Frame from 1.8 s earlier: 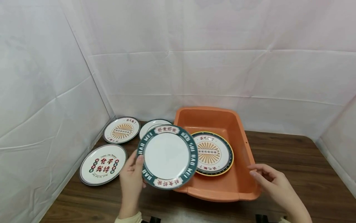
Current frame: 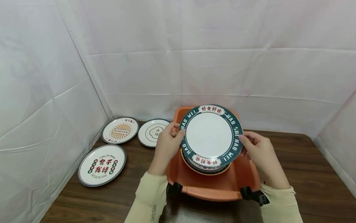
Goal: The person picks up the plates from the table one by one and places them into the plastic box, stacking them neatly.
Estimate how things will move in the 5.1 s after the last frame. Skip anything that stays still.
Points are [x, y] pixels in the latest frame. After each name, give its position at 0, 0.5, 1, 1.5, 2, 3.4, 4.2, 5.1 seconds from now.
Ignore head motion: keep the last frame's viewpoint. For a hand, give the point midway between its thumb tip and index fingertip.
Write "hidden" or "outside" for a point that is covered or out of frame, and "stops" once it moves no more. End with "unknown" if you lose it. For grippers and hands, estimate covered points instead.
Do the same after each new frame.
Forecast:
plate with wide teal lettered rim: [211, 136] [210, 126] [208, 132] [208, 139] [207, 146] [207, 151] stops
left hand: [186, 128] [187, 121] [187, 126] [186, 133] [187, 142] [189, 139] [189, 139] [147, 129]
right hand: [238, 134] [235, 125] [231, 128] [230, 136] [229, 140] [226, 151] [226, 150] [240, 147]

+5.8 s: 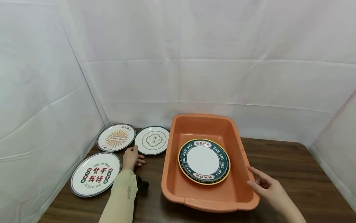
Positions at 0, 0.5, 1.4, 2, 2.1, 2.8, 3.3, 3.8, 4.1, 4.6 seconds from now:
white plate with flower outline emblem: [152, 140] [152, 141] [145, 152] [138, 151] [140, 149] [191, 156] [200, 163] [201, 171] [201, 160] [206, 134]
left hand: [139, 146] [142, 147] [136, 160] [128, 161] [129, 159] [169, 159] [178, 165] [170, 154] [171, 144] [179, 121]
right hand: [247, 171] [247, 171] [247, 171] [247, 169] [247, 168] [242, 158] [234, 156] [233, 157] [233, 148] [235, 127]

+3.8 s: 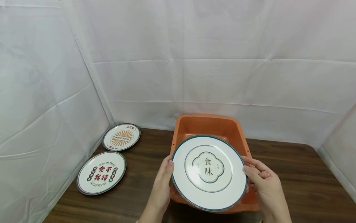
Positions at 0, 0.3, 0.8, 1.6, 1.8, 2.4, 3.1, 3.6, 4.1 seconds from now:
white plate with flower outline emblem: [209, 172] [209, 161] [214, 135] [211, 144] [210, 147] [210, 156] [210, 160] stops
left hand: [177, 154] [178, 144] [186, 122] [189, 134] [189, 138] [189, 149] stops
right hand: [240, 159] [240, 150] [242, 129] [235, 141] [234, 144] [231, 156] stops

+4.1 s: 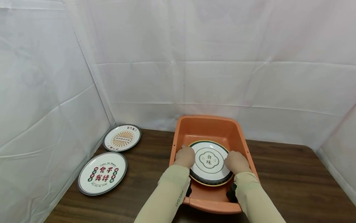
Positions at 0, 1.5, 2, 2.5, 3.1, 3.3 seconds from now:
white plate with large red characters: [102, 173] [102, 173] [104, 175] [107, 174] [114, 171] hidden
right hand: [229, 159] [254, 170] stops

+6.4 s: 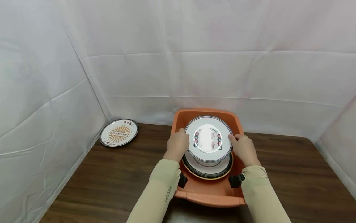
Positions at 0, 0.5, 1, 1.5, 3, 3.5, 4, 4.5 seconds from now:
white plate with large red characters: [209, 139] [208, 149] [207, 152] [207, 153] stops
left hand: [188, 133] [188, 143] [188, 146] [189, 149] [189, 133] [119, 142] [111, 145] [109, 143]
right hand: [230, 137] [229, 143] [227, 150] [226, 153] [234, 138] [258, 164] [252, 169] [252, 170]

